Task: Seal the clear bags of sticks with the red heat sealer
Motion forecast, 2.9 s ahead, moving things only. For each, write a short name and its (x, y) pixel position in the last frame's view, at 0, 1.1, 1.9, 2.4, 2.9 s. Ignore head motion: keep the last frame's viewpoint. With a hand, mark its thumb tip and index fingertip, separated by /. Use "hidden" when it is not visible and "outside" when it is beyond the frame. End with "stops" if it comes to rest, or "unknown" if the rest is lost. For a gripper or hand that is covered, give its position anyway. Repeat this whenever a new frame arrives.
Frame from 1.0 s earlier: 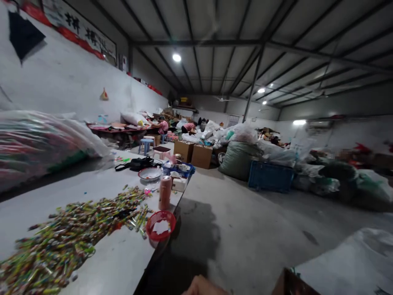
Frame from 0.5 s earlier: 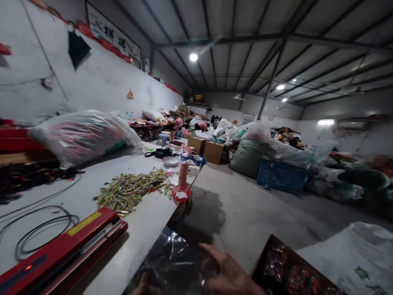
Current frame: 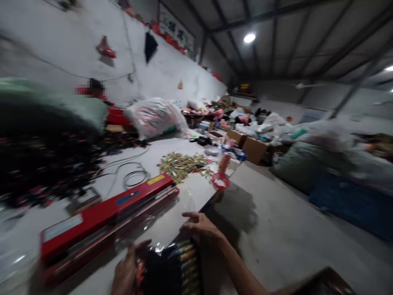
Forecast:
clear bag of sticks: (169, 264) (144, 249) (132, 233) stops
red heat sealer: (111, 223) (111, 223) (120, 203) (118, 208) (117, 212)
left hand: (136, 244)/(148, 245) (94, 255)/(106, 252) (84, 235)/(86, 238) (99, 224)/(95, 229) (89, 203)/(90, 209)
right hand: (184, 221)/(182, 213) (165, 199)/(166, 209) (157, 192)/(165, 191) (160, 188)/(160, 190) (153, 178)/(151, 179)

